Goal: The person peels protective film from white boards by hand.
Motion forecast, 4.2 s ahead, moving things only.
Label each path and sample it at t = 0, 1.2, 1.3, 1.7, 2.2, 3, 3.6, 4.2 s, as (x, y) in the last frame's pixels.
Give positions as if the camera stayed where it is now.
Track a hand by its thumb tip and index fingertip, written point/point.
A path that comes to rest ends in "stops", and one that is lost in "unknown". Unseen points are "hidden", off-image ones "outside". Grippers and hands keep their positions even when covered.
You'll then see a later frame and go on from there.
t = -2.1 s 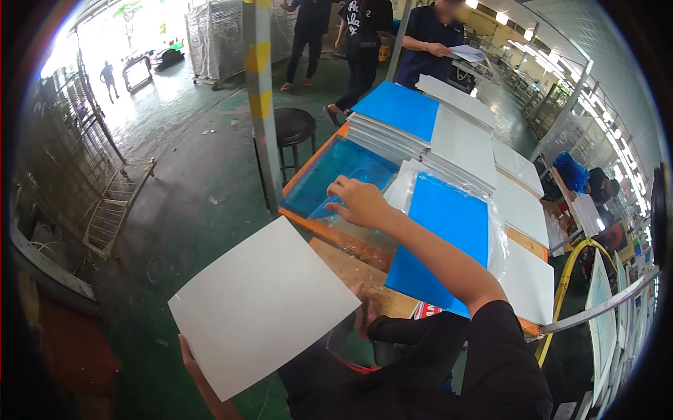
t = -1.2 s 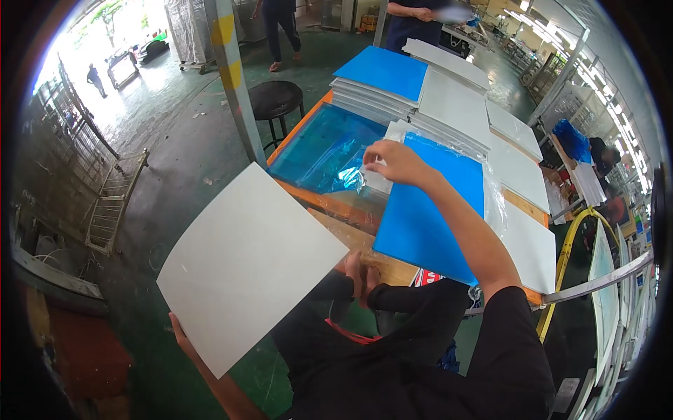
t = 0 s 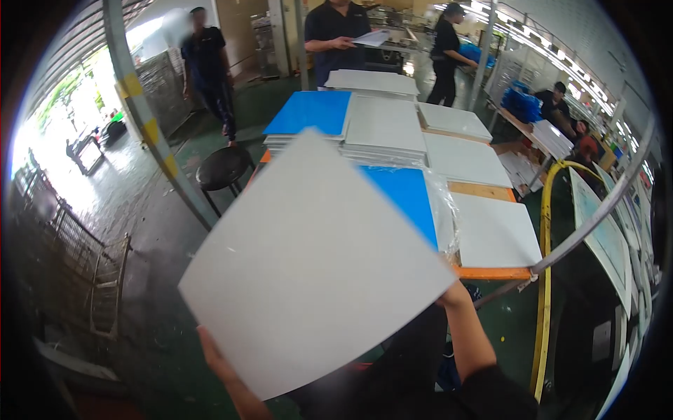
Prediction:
white board: (310, 268) (504, 233) (504, 236) (504, 238) (503, 237) (501, 234) (502, 237) (490, 234)
left hand: (201, 329)/(219, 308) (465, 283)/(465, 265) (465, 275)/(464, 256) (470, 269)/(463, 256) (467, 268)/(463, 259) (471, 265)/(466, 254) (472, 265)/(465, 254) (468, 266)/(461, 258)
right hand: (422, 269)/(401, 258) (522, 263)/(522, 258) (519, 263)/(518, 259) (517, 261)/(515, 260) (512, 263)/(512, 270) (455, 199)/(460, 191) (454, 195)/(459, 189) (528, 223)/(532, 230)

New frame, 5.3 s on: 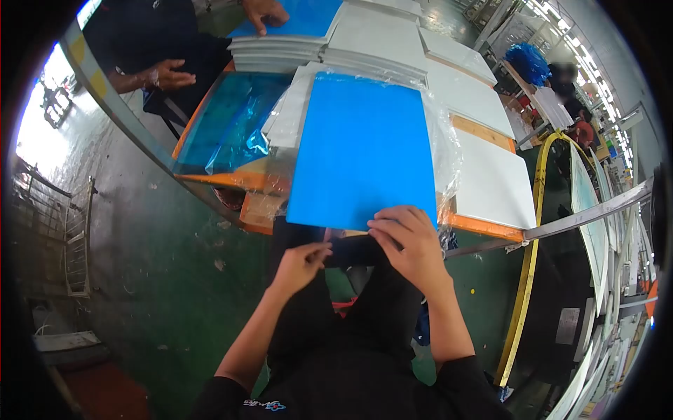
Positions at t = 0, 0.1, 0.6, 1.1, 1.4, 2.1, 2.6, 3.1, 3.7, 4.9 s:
white board: (364, 152) (365, 153) (363, 150) (368, 141) (368, 139) (349, 274) (331, 282) (248, 264) (191, 272) (198, 277)
blue protective film: (364, 152) (365, 153) (363, 150) (368, 141) (369, 138) (417, 242) (471, 282) (398, 201) (276, 140) (258, 24)
left hand: (324, 253)/(328, 244) (312, 249)/(316, 243) (315, 252)/(321, 247) (384, 236)/(387, 221) (382, 213)/(379, 190) (255, 357)/(247, 319) (209, 298)/(211, 269) (155, 313)/(153, 289) (148, 351)/(140, 333) (158, 349)/(152, 334)
right hand: (378, 232)/(377, 224) (378, 230)/(377, 225) (379, 219)/(378, 218) (394, 212)/(391, 208) (398, 208)/(396, 204) (494, 290)/(475, 270) (546, 301)/(543, 281) (485, 138)/(468, 133) (259, 53)/(262, 38) outside

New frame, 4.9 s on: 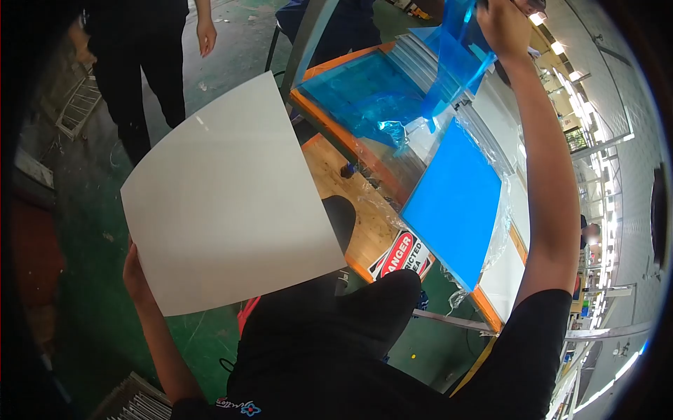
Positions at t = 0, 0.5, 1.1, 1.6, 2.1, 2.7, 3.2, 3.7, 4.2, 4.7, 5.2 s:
white board: (231, 202) (228, 209) (230, 215) (237, 214) (220, 203) (196, 205) (205, 209) (216, 217) (219, 212) (213, 208) (220, 211)
blue protective film: (457, 52) (436, 33) (349, 98) (355, 133) (352, 126) (364, 121) (380, 105) (400, 102) (371, 69) (372, 93) (359, 114)
left hand: (134, 248)/(138, 226) (133, 254)/(136, 231) (136, 256)/(139, 233) (140, 253)/(147, 231) (147, 234)/(155, 214) (148, 235)/(155, 219) (148, 241)/(153, 223) (150, 246)/(154, 227) (155, 239)/(161, 224) (150, 243)/(157, 224) (149, 245)/(153, 231)
right hand: outside outside (345, 119)/(320, 104) (363, 107)/(361, 93) (404, 90)/(411, 87) (438, 60)/(434, 64) (444, 43)/(436, 49) (439, 27)/(427, 28) (436, 8)/(425, 9) (426, 56)/(427, 64) (422, 61)/(426, 61)

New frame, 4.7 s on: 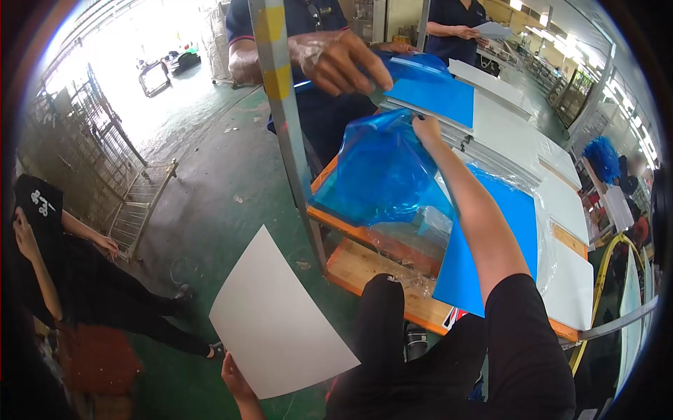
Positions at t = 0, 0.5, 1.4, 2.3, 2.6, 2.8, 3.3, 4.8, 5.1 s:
white board: (276, 320) (282, 323) (455, 250) (559, 257) (560, 273) (561, 274) (557, 279) stops
blue protective film: (384, 168) (381, 194) hidden (375, 184) stops
left hand: (227, 356)/(230, 341) (226, 358)/(227, 348) (360, 332)/(381, 304) (545, 331)/(543, 310) (542, 321)/(543, 297) (545, 318)/(548, 296) (545, 317)/(545, 302) (543, 313)/(546, 295) (505, 374)/(509, 366)
right hand: (411, 112)/(416, 118) (409, 120)/(414, 116) (540, 364)/(526, 338) (577, 317)/(576, 311) (575, 320)/(574, 319) (574, 319)/(573, 318) (577, 322)/(573, 325) (490, 359)/(497, 349) (467, 364)/(471, 350)

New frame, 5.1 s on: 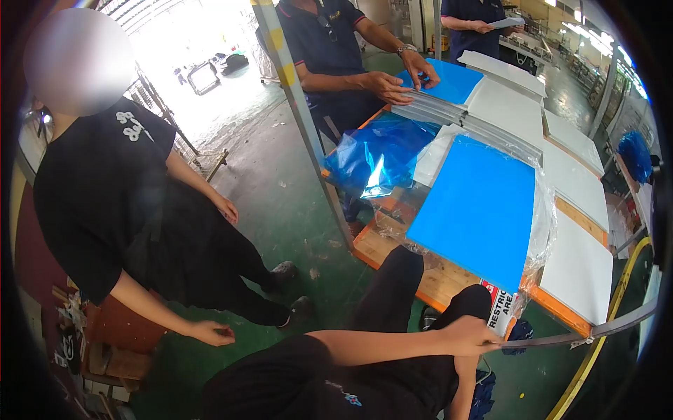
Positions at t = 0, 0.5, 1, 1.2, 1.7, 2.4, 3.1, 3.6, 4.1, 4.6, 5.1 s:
left hand: (493, 349)/(500, 342) (414, 270)/(403, 243) (426, 262)/(411, 241) (422, 259)/(406, 241) (425, 257)/(421, 253) (403, 300)/(396, 280) (410, 278)/(403, 253) (409, 278)/(402, 253) (306, 153)/(273, 115) (389, 243)/(386, 227) (413, 271)/(406, 248)
right hand: (460, 338)/(468, 324) (457, 311)/(475, 297) (457, 283)/(478, 276) (462, 278)/(481, 274) (471, 280)/(475, 281) (473, 275)/(485, 270) (470, 274)/(482, 270) (471, 275)/(483, 270) (468, 274)/(480, 270) (471, 272)/(478, 265) (466, 284)/(475, 280)

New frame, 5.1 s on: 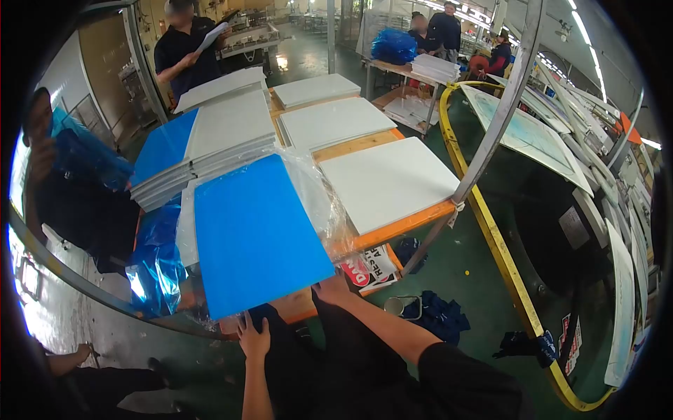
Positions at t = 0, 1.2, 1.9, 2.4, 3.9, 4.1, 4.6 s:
white board: (256, 236) (251, 229) (251, 227) (242, 220) (186, 392) (188, 397) (191, 387)
blue protective film: (256, 236) (251, 229) (251, 227) (237, 219) (174, 144) (135, 135) (157, 250)
left hand: (265, 320)/(243, 310) (268, 326)/(248, 317) (266, 313)/(282, 307) (240, 277)/(240, 259) outside outside outside
right hand: (311, 286)/(315, 274) (263, 300)/(261, 297) (263, 280)/(255, 278) (231, 265)/(234, 264) (122, 76)/(126, 86) (70, 112)/(76, 107) (115, 288)/(112, 284)

